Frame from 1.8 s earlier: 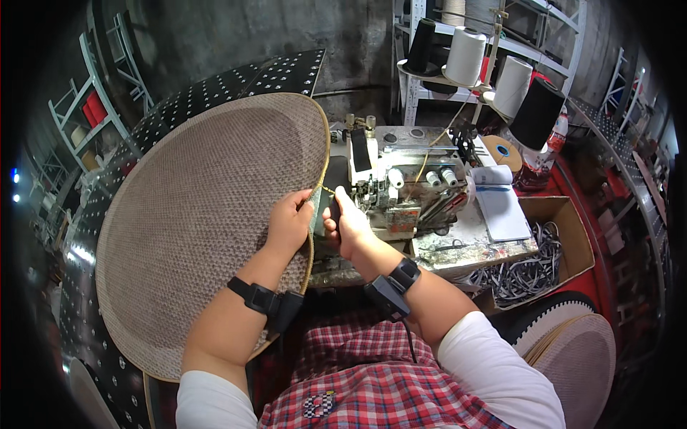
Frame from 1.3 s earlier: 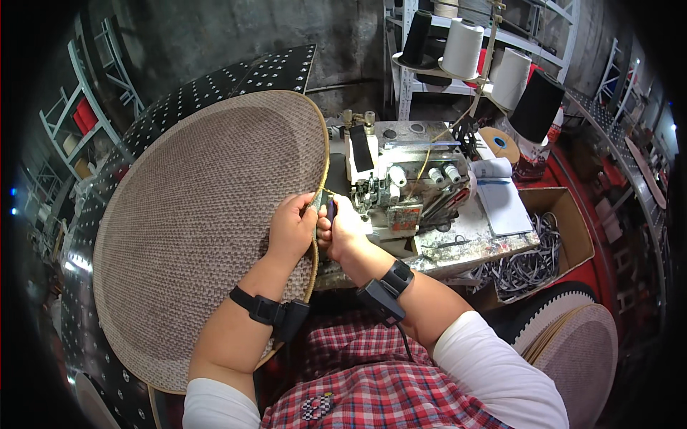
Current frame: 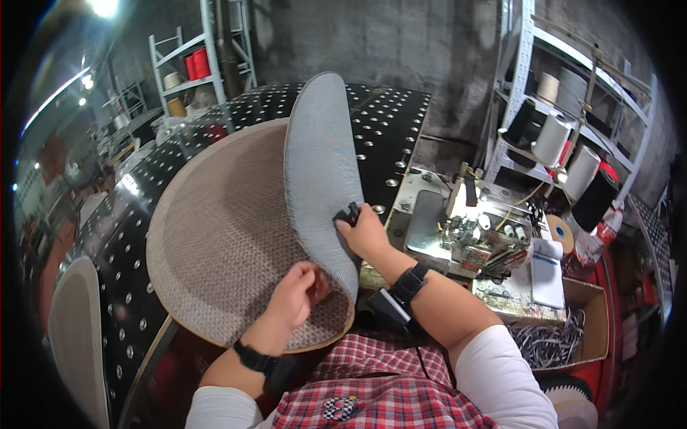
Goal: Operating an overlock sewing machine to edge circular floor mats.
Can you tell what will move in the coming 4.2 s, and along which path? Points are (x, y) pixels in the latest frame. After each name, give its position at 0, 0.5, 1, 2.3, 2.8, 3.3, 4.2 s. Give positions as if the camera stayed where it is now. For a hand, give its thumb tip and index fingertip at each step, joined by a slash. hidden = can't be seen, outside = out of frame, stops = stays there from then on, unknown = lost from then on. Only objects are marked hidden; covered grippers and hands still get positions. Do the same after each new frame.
round woven beige mat: (247, 231) (352, 265) (594, 328) hidden hidden hidden hidden
round woven beige mat: (77, 338) (77, 338) (77, 338) (77, 338) (77, 338) (57, 346) (245, 310)
small dark thread snips: (348, 214) (477, 214) hidden outside (436, 397) (448, 384) (389, 359)
left hand: (311, 274)/(316, 269) (195, 283)/(195, 288) (263, 321)/(287, 312) unknown
right hand: (342, 220)/(358, 212) (473, 229)/(484, 211) unknown

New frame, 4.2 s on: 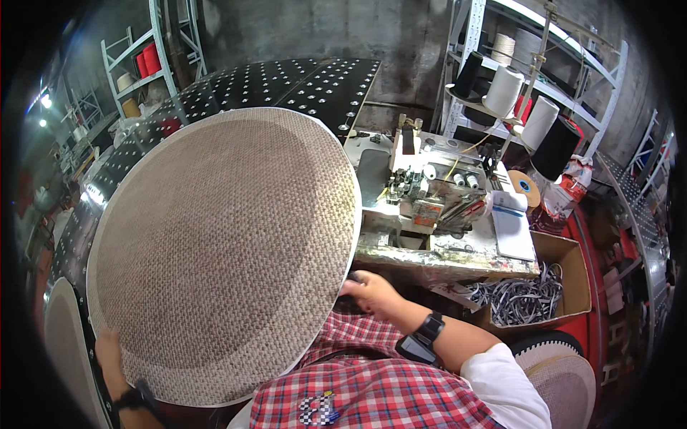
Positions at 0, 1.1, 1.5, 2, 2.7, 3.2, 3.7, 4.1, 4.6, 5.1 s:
round woven beige mat: (220, 252) (254, 224) (258, 217) (268, 209) (268, 208) (271, 206) (270, 205) (266, 205) (259, 214) (258, 216)
small dark thread snips: (353, 279) (398, 228) (444, 286) hidden hidden hidden hidden (472, 298) (436, 298) (446, 283)
left hand: (116, 332)/(114, 343) (154, 351)/(166, 342) (135, 328)/(146, 321) (147, 328)/(160, 322) (144, 327)/(156, 320) (141, 317)/(152, 315) (143, 314)/(156, 308) (137, 312)/(147, 304) (158, 338)/(153, 321) (136, 320)/(146, 312)
right hand: (346, 285)/(345, 284) (388, 230)/(380, 231) (439, 282)/(438, 286) (452, 275)/(452, 274) (456, 277)/(455, 276) (480, 288)/(479, 287) (527, 300)/(527, 301) (468, 302)/(475, 302) (431, 300)/(436, 296) (440, 287)/(446, 282)

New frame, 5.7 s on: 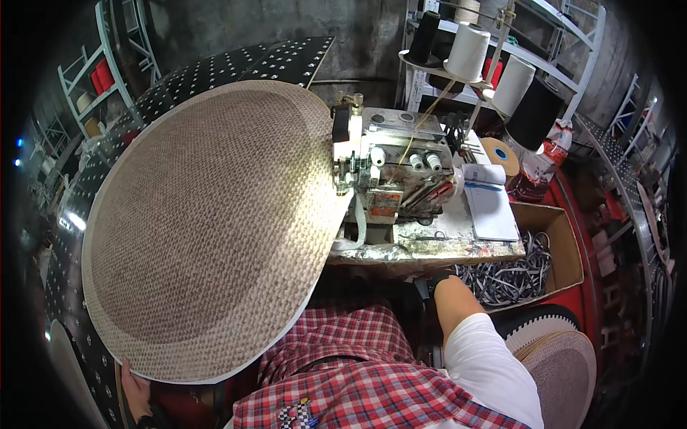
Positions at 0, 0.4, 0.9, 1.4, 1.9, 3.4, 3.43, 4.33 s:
round woven beige mat: (213, 225) (213, 226) (215, 230) (220, 232) (215, 229) (199, 244) stops
small dark thread snips: hidden hidden hidden (598, 242) (484, 269) (333, 286) (332, 286) (323, 288)
trimmed gray mat edge strip: (360, 223) (359, 227) (542, 298) (554, 268) hidden hidden hidden hidden
left hand: (124, 361)/(131, 351) (123, 358)/(129, 349) (158, 377)/(168, 363) (168, 377)/(177, 360) (184, 370)/(187, 356) (192, 376)/(196, 364) (191, 376)/(195, 363) (148, 366)/(153, 357)
right hand: (429, 258)/(430, 256) (458, 268)/(459, 265) (559, 275)/(556, 284) (594, 233)/(591, 241) (477, 264)/(478, 269) (317, 285)/(319, 292) (315, 285)/(318, 292) (306, 288)/(310, 293)

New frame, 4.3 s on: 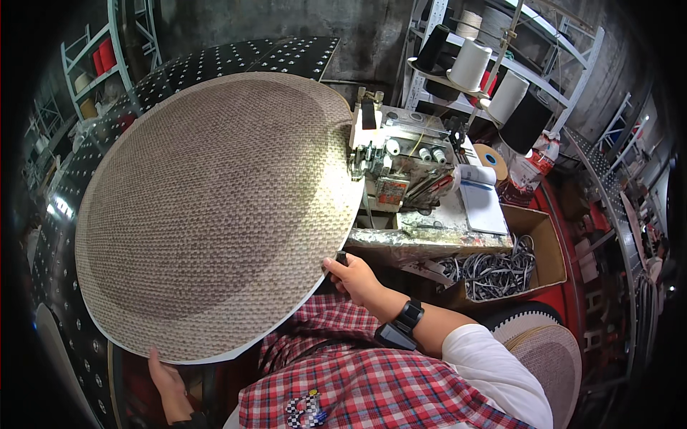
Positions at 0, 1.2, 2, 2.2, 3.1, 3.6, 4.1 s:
round woven beige mat: (217, 214) (219, 213) (224, 212) (223, 211) (235, 202) (244, 194) (253, 182)
small dark thread snips: (340, 261) (345, 265) (404, 275) (401, 277) hidden hidden hidden
left hand: (150, 347)/(154, 338) (146, 347)/(153, 339) (168, 356)/(170, 344) (180, 359)/(184, 346) (205, 342)/(201, 327) (247, 322)/(260, 328) (284, 292)/(291, 294)
right hand: (325, 260)/(327, 266) (332, 266)/(333, 273) (393, 273)/(392, 278) (392, 276)/(391, 280) (419, 258)/(417, 251) (426, 261)/(424, 255) (441, 259)/(439, 254)

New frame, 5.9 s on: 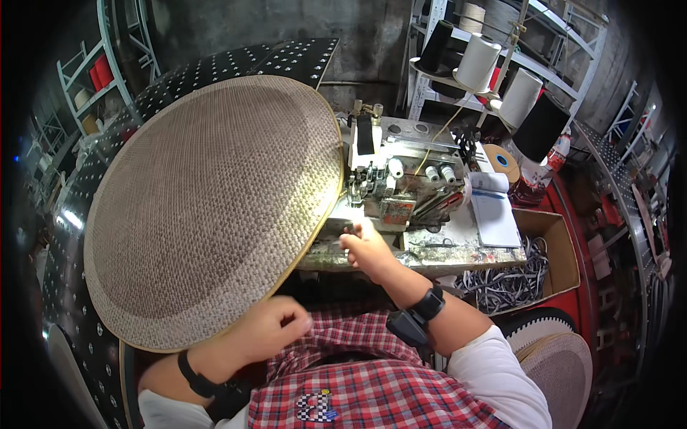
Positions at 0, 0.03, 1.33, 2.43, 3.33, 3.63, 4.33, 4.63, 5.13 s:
round woven beige mat: (209, 206) (209, 206) (211, 187) (214, 184) (211, 185) (212, 184) (214, 176) stops
small dark thread snips: (350, 230) (353, 229) (331, 200) (335, 201) (333, 217) (338, 213) (332, 198) (330, 195) (327, 191)
left hand: (300, 309)/(300, 312) (306, 312)/(302, 309) (319, 190)/(320, 178) (325, 197)/(326, 199) (326, 200)/(325, 180) (322, 192)/(324, 179) (319, 189)/(323, 176) (320, 189)/(323, 176) (314, 183)/(318, 172)
right hand: (336, 234)/(342, 230) (344, 231)/(350, 225) (340, 186)/(329, 201) (350, 182)/(331, 209) (355, 196)/(327, 211) (359, 192)/(332, 211) (341, 186)/(328, 199) unknown

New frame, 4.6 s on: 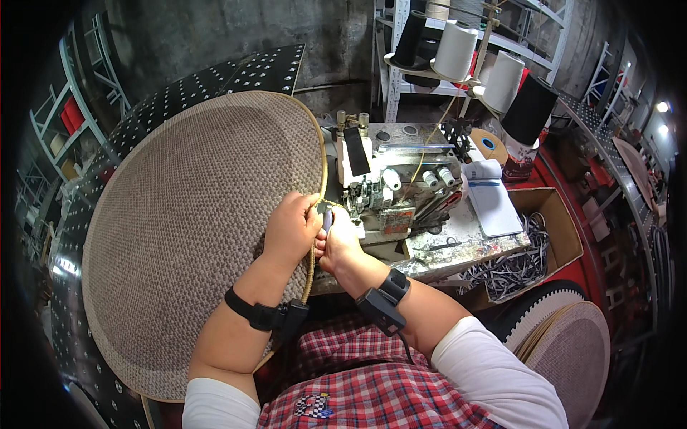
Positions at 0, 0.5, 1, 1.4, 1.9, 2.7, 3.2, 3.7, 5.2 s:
round woven beige mat: (200, 227) (198, 225) (156, 239) (115, 325) outside (591, 365) (564, 397) (561, 381) hidden
small dark thread snips: (325, 217) (321, 213) (314, 209) (230, 231) (368, 188) outside outside hidden hidden
left hand: (313, 213)/(314, 198) (307, 207)/(308, 194) (264, 199)/(271, 184) (197, 307)/(200, 297) (134, 369)/(139, 362) (370, 366)/(360, 362) unknown

